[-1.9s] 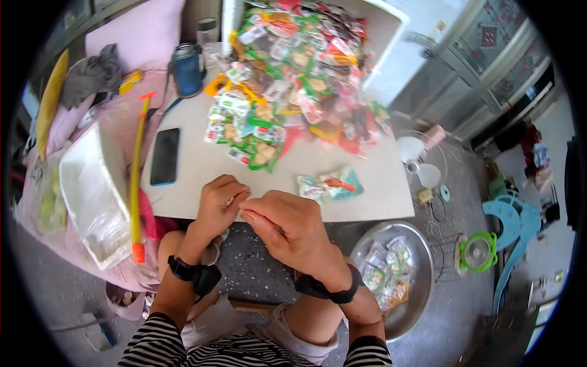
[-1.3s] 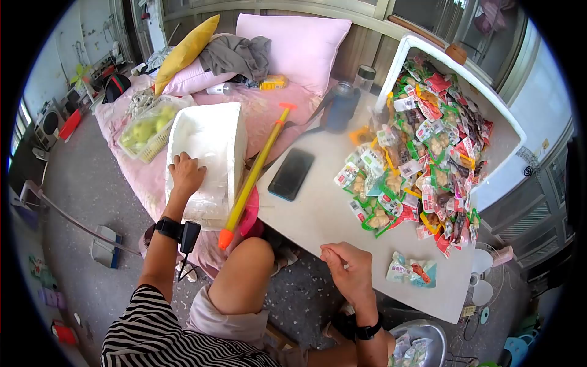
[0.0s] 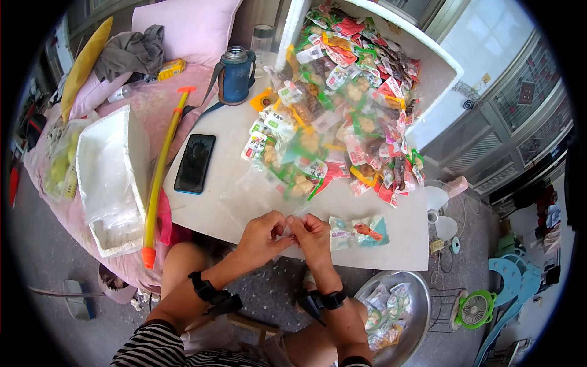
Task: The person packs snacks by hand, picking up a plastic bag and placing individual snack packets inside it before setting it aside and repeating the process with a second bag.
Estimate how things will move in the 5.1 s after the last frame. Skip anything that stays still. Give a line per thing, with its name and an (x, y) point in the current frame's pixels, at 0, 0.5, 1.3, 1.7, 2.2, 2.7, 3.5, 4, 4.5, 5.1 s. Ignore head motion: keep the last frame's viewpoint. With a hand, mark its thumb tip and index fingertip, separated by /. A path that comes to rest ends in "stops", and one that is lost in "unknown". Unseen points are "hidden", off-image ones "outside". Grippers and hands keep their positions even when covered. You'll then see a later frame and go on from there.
clear plastic bag: (266, 202) (262, 194) (270, 193) (267, 193) (266, 193) (262, 192) (262, 201) (247, 189) (245, 189) (253, 192)
green snack packet: (303, 181) (303, 181) (303, 181) (301, 195) (296, 209) (291, 229) (265, 203) (241, 187) (240, 185) (247, 191)
green snack packet: hidden hidden hidden hidden (298, 168) (298, 168) (298, 168) (298, 168) (302, 167) (334, 198)
left hand: (292, 240)/(284, 229) (271, 227)/(272, 210) (251, 209)/(251, 209) (250, 205)/(250, 206) (254, 204)/(251, 207) (260, 210)/(260, 208) (268, 226)/(274, 209) (259, 220)/(265, 205) (251, 216)/(254, 204) (271, 228)/(271, 216)
right hand: (289, 217)/(290, 226) (282, 215)/(294, 230) (307, 201)/(306, 200) (301, 218)/(298, 210) (309, 221)/(307, 200) (306, 219)/(303, 219) (285, 231)/(281, 226) (308, 195)/(301, 200) (293, 180)/(294, 177) (319, 215)/(337, 198)

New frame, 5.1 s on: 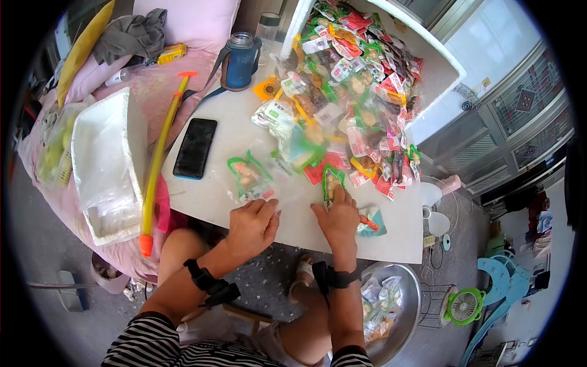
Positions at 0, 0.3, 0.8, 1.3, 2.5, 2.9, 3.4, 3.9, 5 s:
clear plastic bag: (257, 179) (254, 180) (251, 178) (249, 182) (238, 173) (239, 173) (243, 175) (248, 175) (241, 177)
green snack packet: (250, 177) (249, 177) (244, 174) (238, 171) (229, 163) (233, 163) (237, 167) (241, 167) (233, 167)
green snack packet: (334, 188) (332, 203) (299, 226) (261, 193) (234, 177) stops
green snack packet: hidden hidden (309, 136) (309, 136) (309, 136) (310, 142) (314, 208) (287, 185) (293, 222)
left hand: (274, 215)/(275, 203) (276, 216)/(277, 203) (274, 210)/(275, 195) (273, 215)/(276, 196) (261, 204)/(262, 192) (262, 204)/(263, 195) (265, 204)/(265, 195) (264, 200)/(266, 194) (265, 205)/(265, 194)
right hand: (319, 204)/(338, 188) (349, 211)/(341, 207) (313, 224)/(308, 221) (276, 211)/(273, 208) (286, 206)/(276, 201) (314, 155)/(311, 147) (331, 203)/(332, 198) (286, 212)/(306, 181) (314, 216)/(312, 215)

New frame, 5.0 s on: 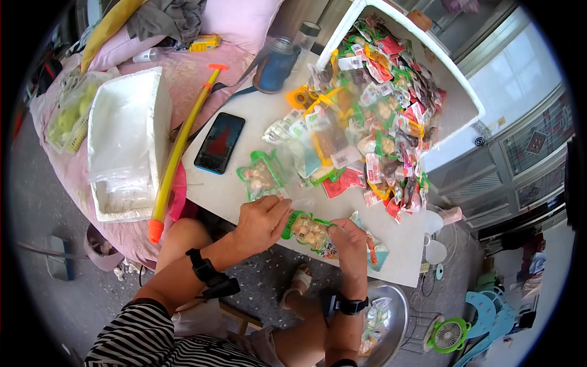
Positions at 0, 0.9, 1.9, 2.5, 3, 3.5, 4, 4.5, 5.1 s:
clear plastic bag: (269, 181) (271, 179) (282, 177) (359, 258) (388, 343) (408, 340) (398, 338) outside hidden
green snack packet: (310, 231) (281, 178) (288, 174) (312, 236) (372, 306) (408, 344) hidden hidden hidden
left hand: (287, 211)/(290, 201) (286, 225)/(298, 208) (282, 236)/(297, 210) (290, 217)/(305, 212) (308, 302)/(315, 296) (350, 307)/(366, 298) (337, 304)/(352, 295) (262, 269)/(272, 261) (111, 150)/(111, 150)
right hand: (330, 228)/(328, 227) (296, 211)/(293, 199) (310, 202)/(315, 188) (344, 237)/(360, 224) (345, 318)/(359, 318) (421, 346)/(422, 345) (403, 334)/(405, 332) (306, 339)/(313, 328) (264, 224)/(262, 209)

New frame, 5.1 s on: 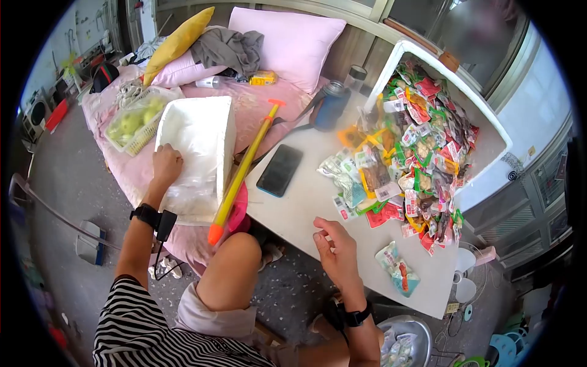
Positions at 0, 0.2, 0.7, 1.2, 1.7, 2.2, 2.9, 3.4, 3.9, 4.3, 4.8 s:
clear plastic bag: (191, 174) (189, 176) (195, 140) (366, 186) (358, 204) (357, 206) (332, 202) (331, 205) (331, 208) stops
clear packet of dark meat: hidden hidden hidden hidden hidden hidden hidden hidden hidden (363, 225) (368, 256)
yellow snack packet with white label: (376, 177) (376, 177) (376, 177) (376, 177) (376, 177) (376, 177) (376, 177) (375, 184) (374, 192) (373, 198) (373, 201)
left hand: (178, 160)/(177, 159) (177, 157)/(177, 157) (174, 144)/(172, 148) (357, 223)/(364, 205) (355, 249)/(349, 236) (340, 232)/(344, 225) (330, 240)/(333, 233) (337, 247)/(334, 242) unknown
right hand: (316, 237)/(316, 225) (302, 209)/(305, 182) (287, 189)/(302, 162) (372, 226)/(364, 227) (358, 230)/(357, 239) (358, 237)/(362, 238) (362, 235)/(364, 226) (390, 200)/(384, 206) unknown

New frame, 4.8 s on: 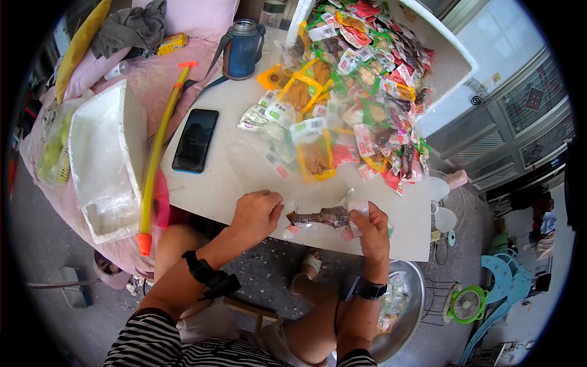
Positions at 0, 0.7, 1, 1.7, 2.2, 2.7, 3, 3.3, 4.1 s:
clear packet of dark meat: (323, 217) (269, 176) (263, 165) (263, 162) (263, 165) (264, 165) (261, 164) stops
clear packet of dark meat: hidden (366, 140) (366, 140) (371, 159) (381, 189) (344, 212) (314, 224) (313, 215) (321, 223)
left hand: (278, 207)/(278, 203) (286, 218)/(296, 198) (283, 218)/(294, 200) (278, 211)/(282, 202) (277, 214)/(275, 213) (273, 209)/(274, 208) (271, 201)/(270, 202) (274, 206)/(270, 208) (275, 210)/(271, 210)
right hand: (355, 211)/(349, 206) (301, 211)/(299, 208) (302, 200)/(294, 200) (382, 176)/(378, 172) (397, 201)/(393, 198) (377, 210)/(369, 208) (343, 237)/(336, 228) (342, 236)/(341, 214) (360, 229)/(365, 223)

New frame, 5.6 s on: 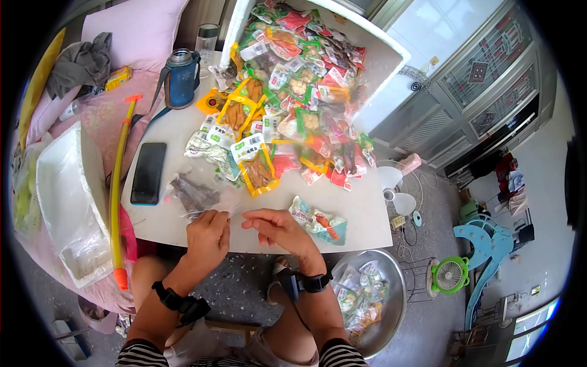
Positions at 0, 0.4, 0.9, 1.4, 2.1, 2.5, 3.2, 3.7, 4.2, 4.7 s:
clear plastic bag: (202, 195) (203, 196) (200, 195) (196, 193) (195, 197) (192, 197) (183, 197) (183, 197) (187, 203) (193, 203)
clear packet of dark meat: (189, 195) (189, 196) (186, 197) (185, 197) (184, 200) (181, 198) (172, 198) (171, 198) (174, 201) (175, 203)
clear packet of dark meat: (201, 194) (202, 194) (199, 193) (195, 193) (194, 194) (190, 193) (181, 193) (180, 194) (181, 196) (182, 199)
clear packet of dark meat: (349, 158) (352, 161) (324, 179) (283, 217) (285, 223) (258, 238) (249, 244) (245, 234) (226, 227) (212, 217)
left hand: (226, 226)/(226, 221) (226, 226)/(225, 226) (225, 225)/(222, 225) (227, 225)/(226, 214) (227, 226)/(222, 228) (227, 227)/(221, 225) (219, 228)/(214, 224) (217, 230)/(212, 218) (224, 241)/(221, 229) (225, 238)/(222, 227)
right hand: (259, 220)/(249, 214) (359, 173)/(363, 167) (320, 196)/(318, 185) (302, 221)/(309, 201) (304, 235)/(307, 222) (283, 238)/(280, 229) (276, 239)/(272, 231) (273, 233)/(268, 224) (253, 223)/(249, 214) (251, 230)/(244, 228)

